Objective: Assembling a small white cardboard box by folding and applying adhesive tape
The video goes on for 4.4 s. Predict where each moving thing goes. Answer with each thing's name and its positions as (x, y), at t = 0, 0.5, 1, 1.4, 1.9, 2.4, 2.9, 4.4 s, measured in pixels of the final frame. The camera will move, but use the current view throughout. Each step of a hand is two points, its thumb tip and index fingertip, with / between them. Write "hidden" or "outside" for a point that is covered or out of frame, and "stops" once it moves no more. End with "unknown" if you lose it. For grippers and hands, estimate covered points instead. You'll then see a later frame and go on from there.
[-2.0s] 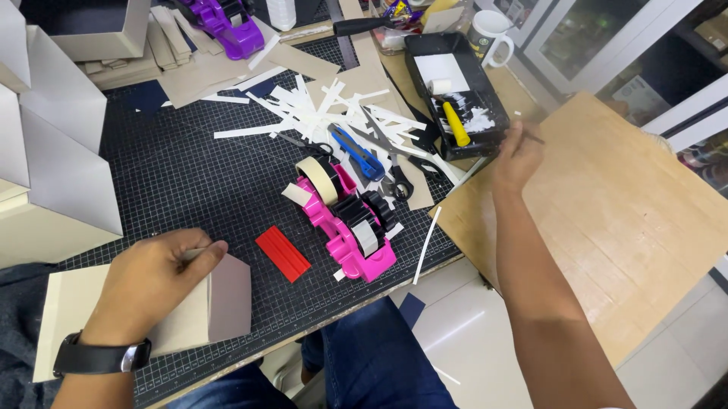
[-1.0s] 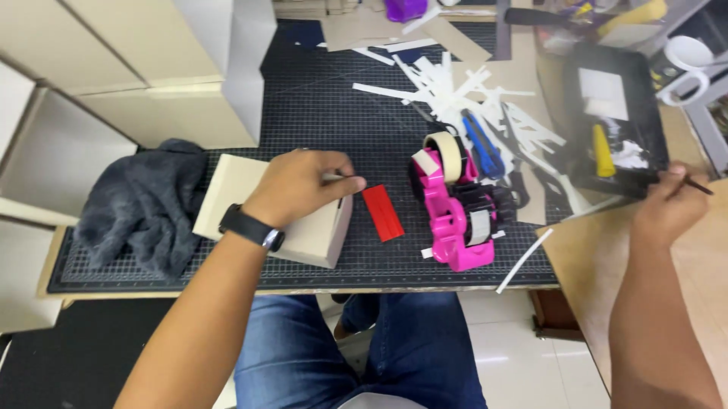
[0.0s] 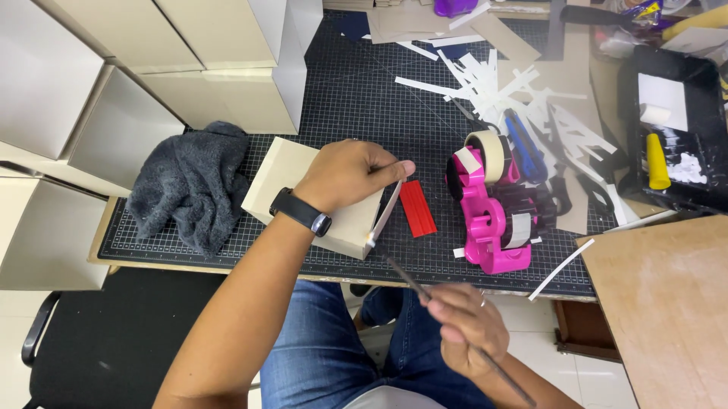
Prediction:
thin glue brush: (453, 322) (465, 302) (499, 256) (485, 274) (503, 225) (475, 252) (482, 246) (509, 236)
left hand: (412, 166)/(397, 187) (411, 164)/(400, 186) (412, 159)/(397, 189) (411, 149)/(395, 190) (410, 147)/(384, 192) (401, 134)/(397, 187) (400, 133)/(401, 184) (413, 138)/(399, 189)
right hand: (446, 329)/(438, 309) (463, 305)/(453, 290) (507, 260)/(480, 246) (490, 276)/(462, 266) (512, 225)/(487, 216) (474, 264)/(457, 245) (485, 253)/(465, 240) (513, 241)/(489, 228)

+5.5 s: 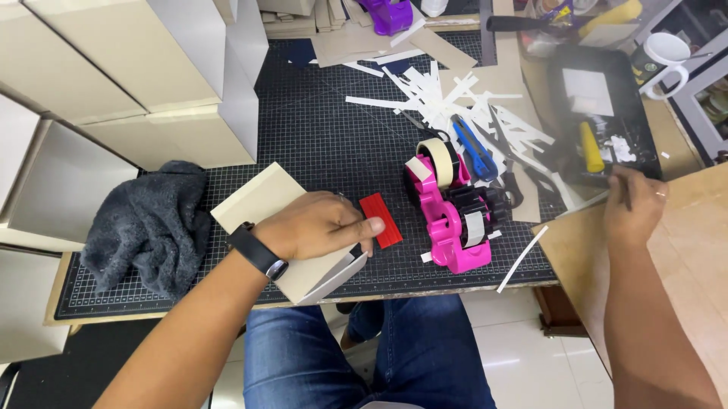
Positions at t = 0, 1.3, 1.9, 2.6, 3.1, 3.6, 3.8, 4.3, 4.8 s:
small white cardboard box: (291, 235) (294, 216) (298, 217) (313, 213) stops
thin glue brush: (623, 187) (602, 182) stops
left hand: (380, 227)/(367, 257) (361, 209)/(379, 200) (367, 203)/(382, 198) (272, 167)/(277, 130) (162, 253)/(180, 226) (170, 250)/(184, 220) (156, 253)/(168, 219) (314, 199)/(330, 184) (351, 198)/(352, 193)
right hand: (615, 178)/(616, 168) (321, 352)/(283, 278) (340, 319)/(325, 291) (398, 298)/(434, 271) (185, 262)/(163, 246) (199, 349)/(202, 340) (247, 383)/(249, 380) (366, 277)/(375, 253) (357, 255)/(359, 224)

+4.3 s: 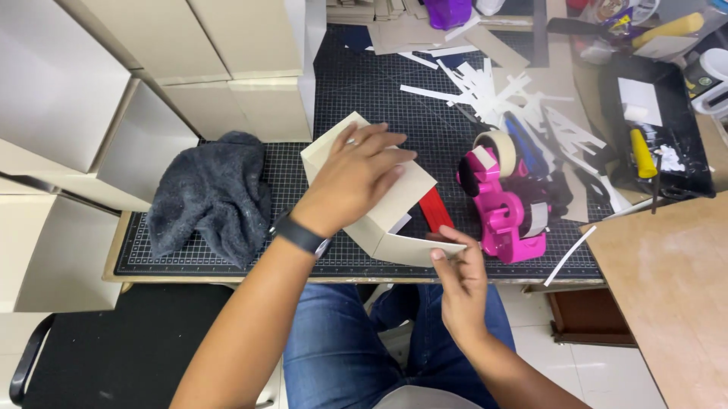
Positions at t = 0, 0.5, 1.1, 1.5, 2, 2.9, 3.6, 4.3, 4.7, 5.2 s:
small white cardboard box: (373, 191) (370, 191) (360, 186) (364, 183) (361, 184) stops
left hand: (399, 171)/(413, 158) (428, 174)/(424, 171) (380, 250)/(378, 207) (383, 240)/(387, 206) (382, 238)/(388, 209) (382, 234)/(391, 208) stops
right hand: (436, 253)/(444, 231) (421, 233)/(423, 203) (409, 228)/(410, 202) (414, 221)/(411, 195) (414, 218)/(407, 195) (414, 215)/(408, 197) (415, 214)/(408, 196) (414, 216)/(408, 198) (419, 213)/(412, 196) (427, 205)/(422, 200)

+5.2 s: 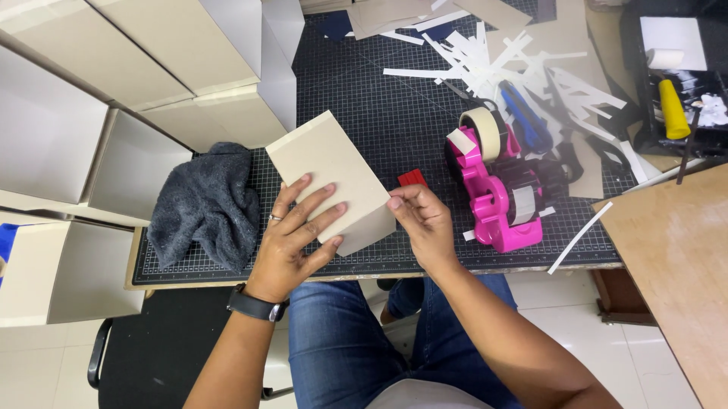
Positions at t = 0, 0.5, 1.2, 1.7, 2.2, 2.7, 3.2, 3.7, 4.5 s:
piece of white tape: hidden hidden hidden hidden hidden (514, 178) (515, 176) (445, 196) (382, 207)
left hand: (343, 235)/(347, 208) (344, 236)/(348, 208) (343, 236)/(347, 208) (342, 238)/(346, 209) (339, 240)/(345, 211) (333, 238)/(346, 212) (343, 217)/(344, 214) (336, 213)/(357, 207) (365, 200)/(363, 199)
right hand: (394, 200)/(390, 194) (388, 206)/(390, 195) (414, 206)/(415, 182) (559, 149)/(526, 156) (543, 144)/(528, 154) (547, 138)/(557, 141) (518, 169)/(528, 173) (464, 206)/(458, 204) (395, 232)/(386, 213)

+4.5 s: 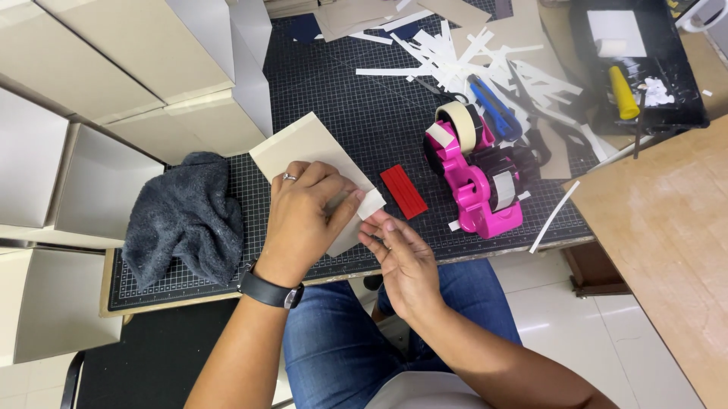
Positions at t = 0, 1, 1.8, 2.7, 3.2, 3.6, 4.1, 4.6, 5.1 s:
piece of white tape: (503, 189) (503, 189) (503, 189) (503, 189) (503, 189) (502, 190) (364, 227) (346, 228) (344, 230)
left hand: (357, 197)/(354, 196) (356, 201)/(355, 200) (373, 209)/(357, 200) (361, 231)/(357, 194) (330, 258)/(317, 200) (347, 249)/(330, 202) (334, 232)/(330, 200) (325, 220)/(330, 199) (335, 223)/(331, 200)
right hand: (387, 227)/(376, 209) (390, 225)/(375, 210) (377, 195)/(372, 198) (367, 206)/(369, 205) (515, 184)/(521, 186) (508, 185)/(515, 181) (388, 246)/(375, 227) (370, 250)/(354, 230) (368, 253)/(353, 229)

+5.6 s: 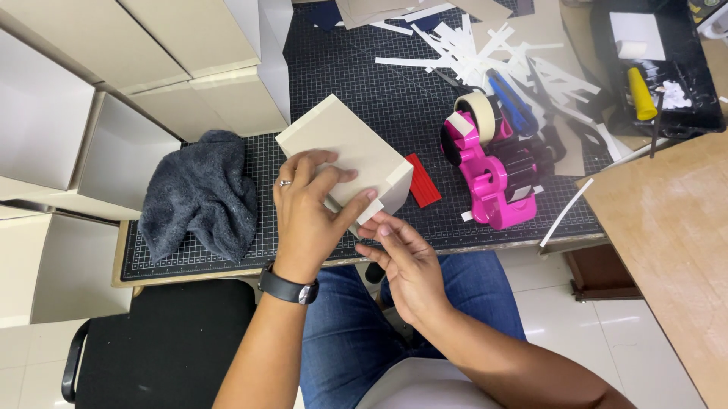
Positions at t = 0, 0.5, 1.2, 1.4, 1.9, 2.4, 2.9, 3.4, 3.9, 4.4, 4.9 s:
piece of white tape: hidden hidden hidden hidden hidden (519, 179) (524, 177) (469, 178) (386, 197) stops
left hand: (372, 197)/(355, 177) (364, 208)/(355, 178) (377, 211)/(358, 177) (377, 215)/(355, 179) (391, 221)/(355, 179) (375, 190)/(361, 174) (366, 180)/(363, 172) (365, 176)/(362, 173) (367, 175)/(361, 172) (378, 187)/(363, 171) (388, 176)/(360, 170)
right hand: (382, 232)/(372, 212) (371, 214)/(371, 219) (386, 224)/(395, 217) (451, 228)/(460, 216) (556, 137)/(531, 134) (526, 144)/(517, 147) (530, 168)/(541, 166) (489, 185)/(485, 181) (404, 222)/(394, 203) stops

